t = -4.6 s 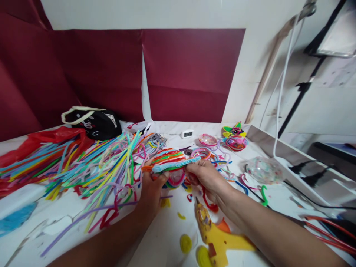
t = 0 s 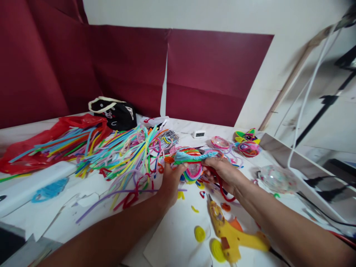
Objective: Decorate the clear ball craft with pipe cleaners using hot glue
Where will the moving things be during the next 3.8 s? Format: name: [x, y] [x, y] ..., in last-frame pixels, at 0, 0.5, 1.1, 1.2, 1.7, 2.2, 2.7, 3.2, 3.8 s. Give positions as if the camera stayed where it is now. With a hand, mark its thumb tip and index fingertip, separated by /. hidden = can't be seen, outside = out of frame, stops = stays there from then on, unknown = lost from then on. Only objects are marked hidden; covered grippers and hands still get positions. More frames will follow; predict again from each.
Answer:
left hand: [186, 163]/[179, 159] [188, 164]/[180, 160] [187, 165]/[178, 162] [187, 164]/[179, 162] [187, 164]/[180, 157] [188, 166]/[181, 156] [188, 164]/[180, 158] [188, 162]/[181, 158] [193, 163]/[184, 151]

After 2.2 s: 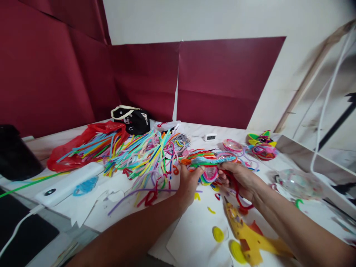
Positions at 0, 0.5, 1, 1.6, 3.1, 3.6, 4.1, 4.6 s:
red pipe cleaner: [238, 196] [238, 195] [238, 193] [239, 191] hidden [229, 180] stops
left hand: [204, 166]/[196, 157] [204, 165]/[196, 159] [204, 163]/[196, 159] [209, 163]/[199, 152] [204, 161]/[196, 156] stops
right hand: [216, 168]/[221, 173] [216, 167]/[222, 171] [218, 164]/[222, 169] [219, 163]/[223, 169] [219, 170]/[215, 167] [305, 210]/[301, 207] [332, 248]/[322, 247] [305, 261]/[273, 239]

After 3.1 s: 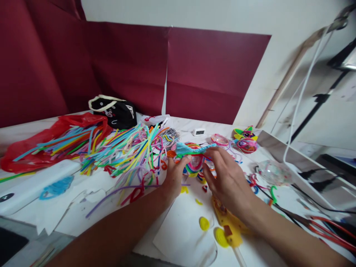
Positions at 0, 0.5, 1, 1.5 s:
right hand: [206, 164]/[202, 161] [279, 196]/[276, 194] [296, 225]/[289, 225] [276, 239]/[252, 223]

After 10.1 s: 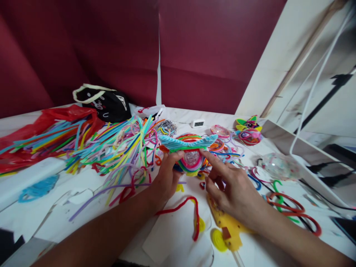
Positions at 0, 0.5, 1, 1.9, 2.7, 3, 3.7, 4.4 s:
yellow hot glue gun: [228, 225] [228, 225] [228, 225] [228, 225] [228, 225] [228, 225] [229, 221] [262, 205]
right hand: [211, 177]/[198, 152] [209, 179]/[197, 153] [209, 177]/[200, 155] [216, 177]/[209, 157] [267, 189]/[259, 190] [280, 212]/[263, 203] [245, 222]/[224, 206] [252, 212]/[240, 191]

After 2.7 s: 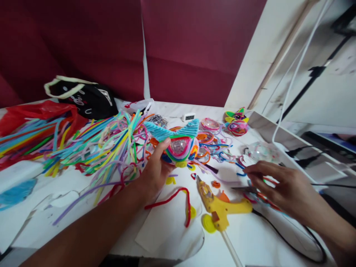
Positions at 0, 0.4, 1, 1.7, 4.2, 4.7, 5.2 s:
clear ball craft decorated with colorful pipe cleaners: [179, 143] [178, 144] [179, 146] hidden [186, 154] [186, 154] hidden
yellow hot glue gun: [219, 208] [219, 208] [217, 207] [244, 189] hidden [242, 197] [234, 221]
right hand: [251, 175]/[244, 176] [262, 194]/[248, 188] [232, 206]/[214, 194] [237, 196]/[227, 178] unknown

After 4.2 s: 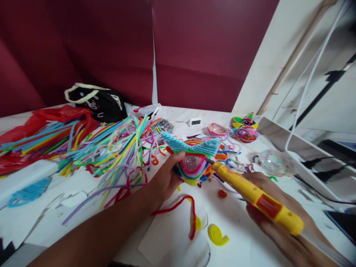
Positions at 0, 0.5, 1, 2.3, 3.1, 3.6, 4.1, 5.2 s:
clear ball craft decorated with colorful pipe cleaners: [192, 160] [192, 161] hidden [193, 159] [194, 160] [193, 159] [193, 158] [201, 151]
yellow hot glue gun: hidden [252, 211] [244, 236] [246, 243] stops

